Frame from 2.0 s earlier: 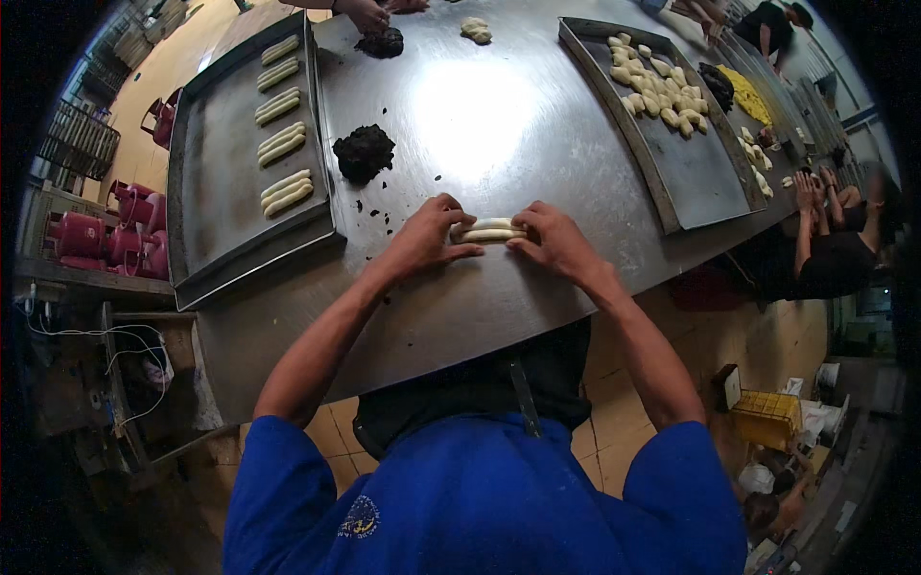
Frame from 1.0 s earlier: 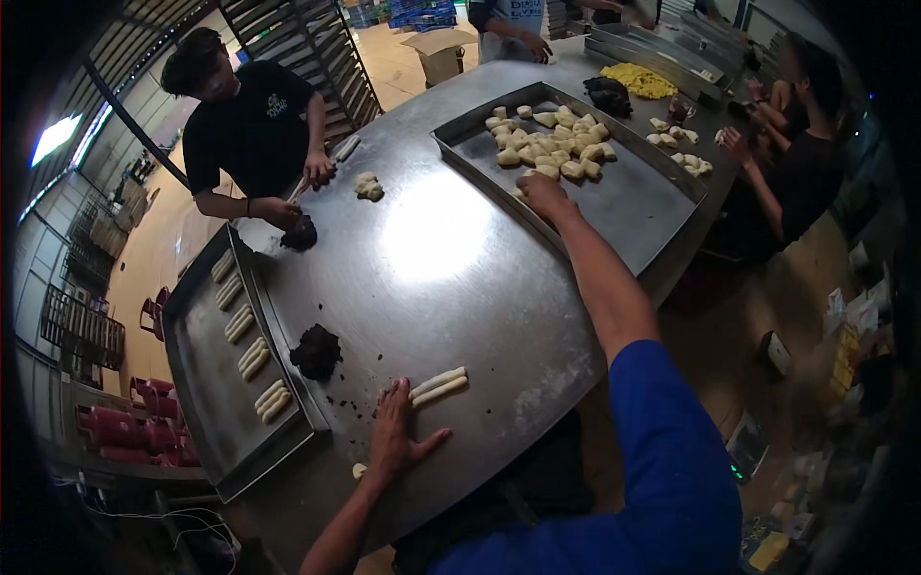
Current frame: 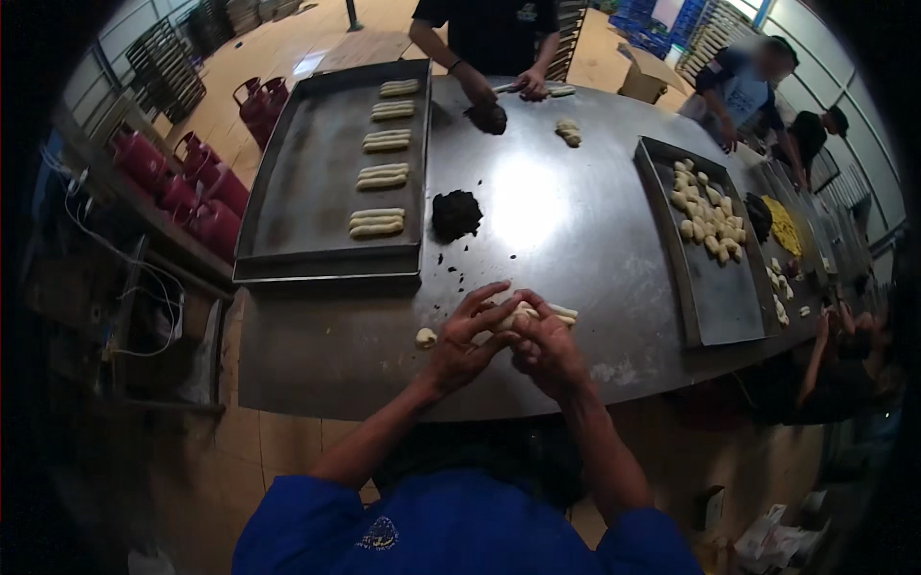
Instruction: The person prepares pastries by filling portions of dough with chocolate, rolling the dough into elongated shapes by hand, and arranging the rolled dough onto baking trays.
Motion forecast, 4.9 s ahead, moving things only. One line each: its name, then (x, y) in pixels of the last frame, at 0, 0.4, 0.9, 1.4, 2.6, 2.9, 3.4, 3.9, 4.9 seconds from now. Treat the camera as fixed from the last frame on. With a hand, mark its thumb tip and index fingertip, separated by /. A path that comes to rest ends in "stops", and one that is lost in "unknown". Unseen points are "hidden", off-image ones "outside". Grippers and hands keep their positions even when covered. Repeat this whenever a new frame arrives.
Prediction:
filled dough piece: (515, 319) (479, 236) (459, 221) (467, 270) (533, 296) (550, 310) (557, 283) (557, 286) (577, 287)
left hand: (508, 334)/(510, 292) (428, 341)/(413, 312) (417, 348)/(410, 329) (409, 324)/(417, 318) (507, 287)/(506, 289) (517, 292)/(521, 298) (544, 279)/(529, 275) (535, 284)/(511, 276) (544, 284)/(505, 276)
right hand: (514, 319)/(506, 298) (470, 243)/(496, 221) (466, 236)/(475, 212) (479, 272)/(476, 258) (522, 304)/(523, 288) (530, 316)/(531, 300) (551, 284)/(557, 275) (565, 288)/(586, 284) (557, 286)/(579, 284)

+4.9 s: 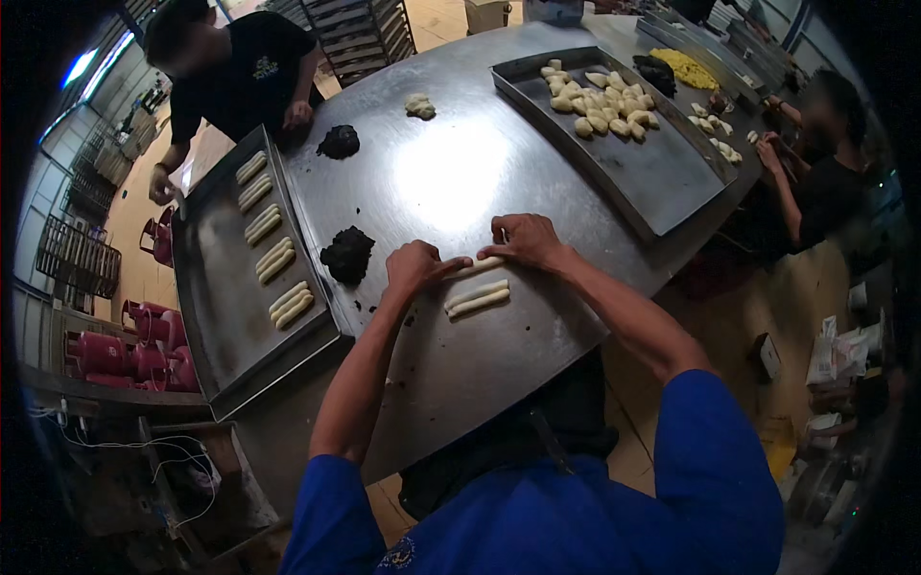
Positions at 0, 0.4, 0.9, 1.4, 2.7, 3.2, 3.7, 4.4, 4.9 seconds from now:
pair of dough rolls: (476, 299) (476, 299) (476, 299) (476, 299) (476, 298) (475, 299) (380, 276) (245, 302) (239, 319)
filled dough piece: (475, 267) (471, 266) (470, 264) (469, 263) (479, 281) (479, 280) (396, 252) (256, 288) (249, 306)
left hand: (467, 264)/(430, 276) (464, 261)/(427, 274) (463, 260)/(425, 271) (460, 258)/(426, 271) (464, 318)/(457, 281) (473, 308)/(468, 285) (396, 367)/(364, 341) (361, 441)/(351, 436) (359, 441)/(353, 439)
right hand: (480, 259)/(503, 243) (476, 256)/(500, 242) (471, 254)/(497, 242) (474, 251)/(503, 239) (528, 293)/(508, 266) (499, 292)/(499, 281) (385, 242)/(374, 231) (230, 287)/(231, 279) (266, 328)/(251, 318)

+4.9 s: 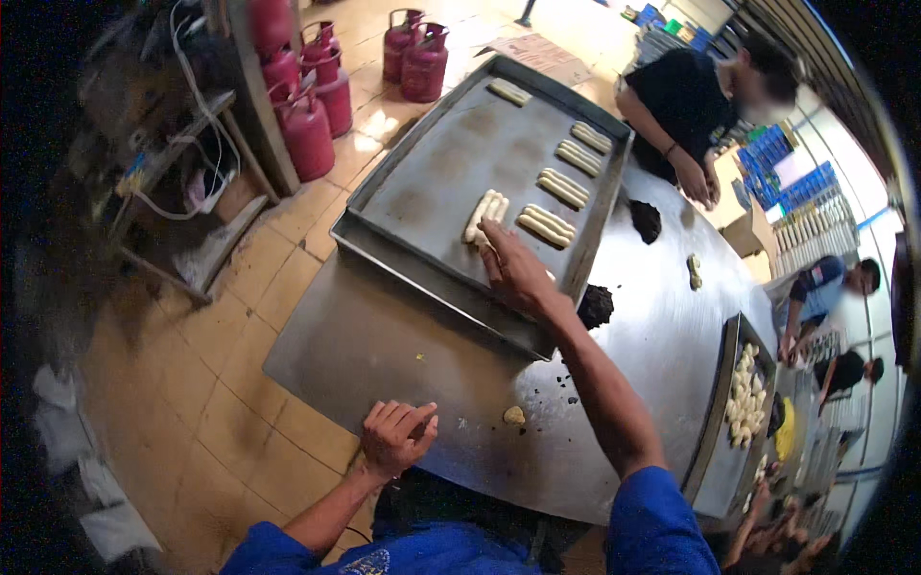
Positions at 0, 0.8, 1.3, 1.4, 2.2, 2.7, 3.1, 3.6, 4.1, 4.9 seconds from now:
filled dough piece: hidden (726, 425) (711, 394) (661, 416) (604, 306) (607, 308) (622, 392) (612, 423) (600, 441) (605, 441)
left hand: (434, 418)/(431, 410) (415, 403)/(410, 388) (540, 456)/(544, 434) (595, 456)/(606, 432) (468, 428)/(470, 405) (465, 426)/(469, 409) (583, 374)/(593, 389) (613, 415)/(609, 406) (605, 436)/(596, 426) (526, 390)/(518, 378)
right hand: (486, 252)/(483, 226) (724, 416)/(729, 414) (705, 395)/(708, 390) (656, 416)/(660, 404) (582, 308)/(616, 288) (593, 300)/(621, 289) (639, 398)/(623, 375) (611, 427)/(614, 411) (601, 438)/(602, 436) (525, 425)/(534, 410)

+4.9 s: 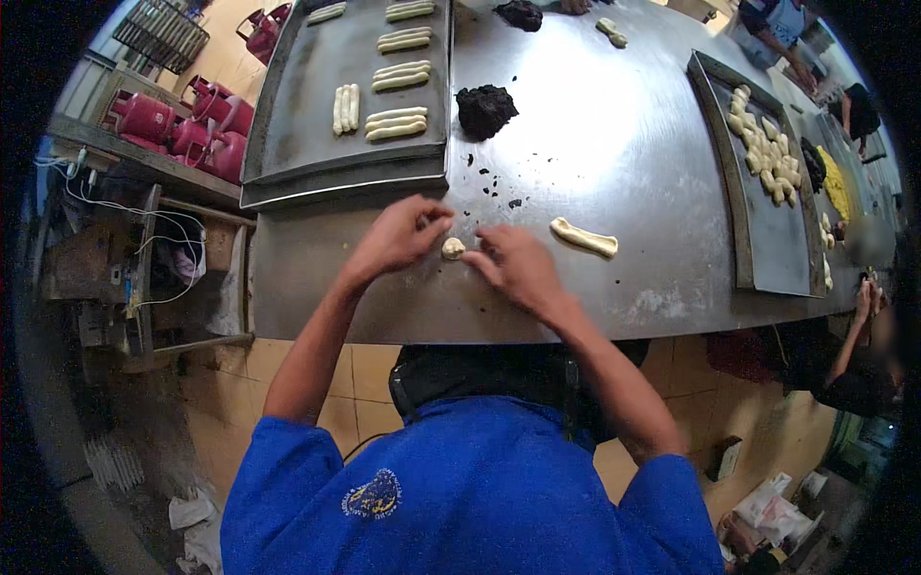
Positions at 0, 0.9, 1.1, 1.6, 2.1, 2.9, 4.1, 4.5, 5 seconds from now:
left hand: (454, 221)/(450, 215) (473, 274)/(466, 215) (536, 244)/(528, 206) (581, 224)/(567, 218) (572, 234)/(543, 221) (574, 238)/(538, 225) (573, 224)/(532, 210) (570, 220)/(531, 205) (561, 206)/(528, 215)
right hand: (476, 256)/(482, 237) (601, 255)/(594, 244) (603, 240)/(600, 228) (596, 237)/(603, 231) (597, 242)/(624, 239) (592, 245)/(613, 238) (590, 226)/(614, 226) (591, 222)/(611, 219) (766, 186)/(768, 185)

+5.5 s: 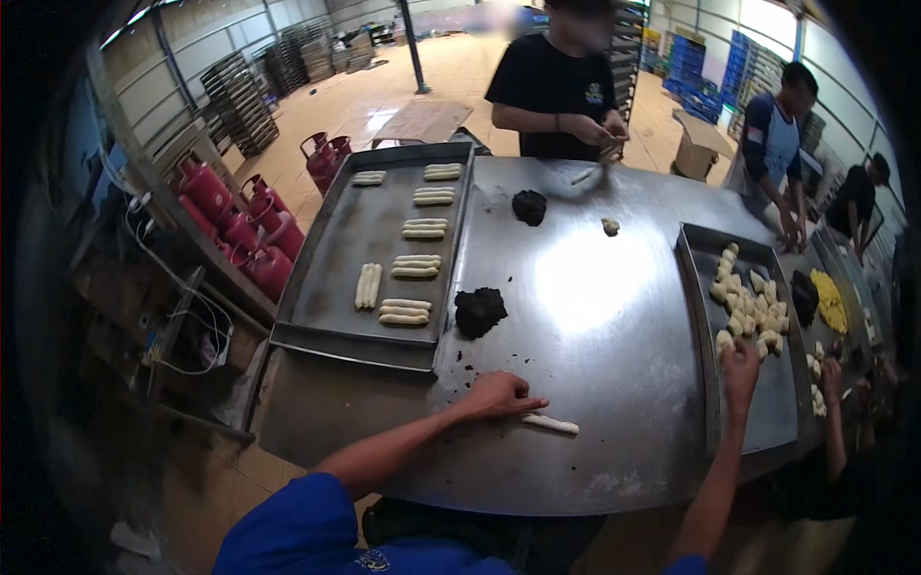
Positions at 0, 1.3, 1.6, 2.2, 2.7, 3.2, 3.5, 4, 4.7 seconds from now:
filled dough piece: (725, 342) (487, 309) (491, 324) (477, 398) (499, 410) (520, 410) (558, 409) (562, 406) (565, 403)
left hand: (545, 402)/(513, 406) (418, 460)/(411, 438) (429, 462)/(426, 448) (436, 415)/(462, 418) (480, 398)/(495, 391) (532, 401)/(539, 400) (554, 395)/(541, 384) (556, 398)/(533, 385) (560, 396)/(526, 381)
right hand: (724, 346)/(731, 345) (479, 322)/(505, 293) (500, 329)/(500, 306) (501, 386)/(493, 379) (512, 403)/(511, 395) (539, 410)/(544, 396) (556, 398)/(582, 386) (571, 403)/(598, 391) (572, 398)/(597, 392)

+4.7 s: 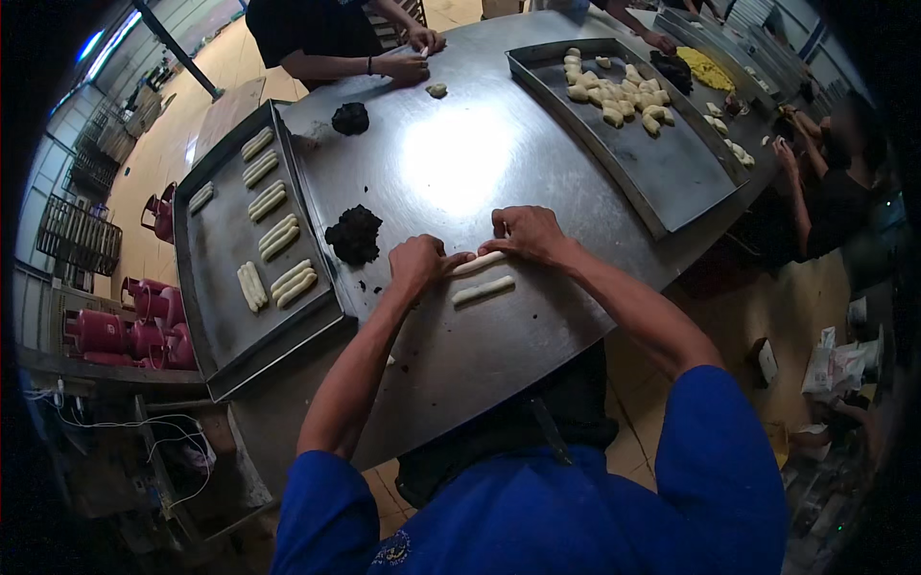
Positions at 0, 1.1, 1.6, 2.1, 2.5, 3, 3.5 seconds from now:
filled dough piece: (478, 263) (478, 257) (473, 257) (481, 281) (488, 279) stops
left hand: (472, 261)/(434, 269) (468, 254)/(431, 263) (452, 263)/(446, 234) (463, 295)/(466, 275) (478, 298)/(471, 272) (491, 323)/(479, 279) (524, 392)/(514, 350)
right hand: (483, 255)/(505, 237) (477, 246)/(503, 236) (490, 250)/(498, 242) (508, 274)/(505, 268) (527, 282)/(519, 258) (571, 210)/(571, 189) (602, 119)/(620, 123)

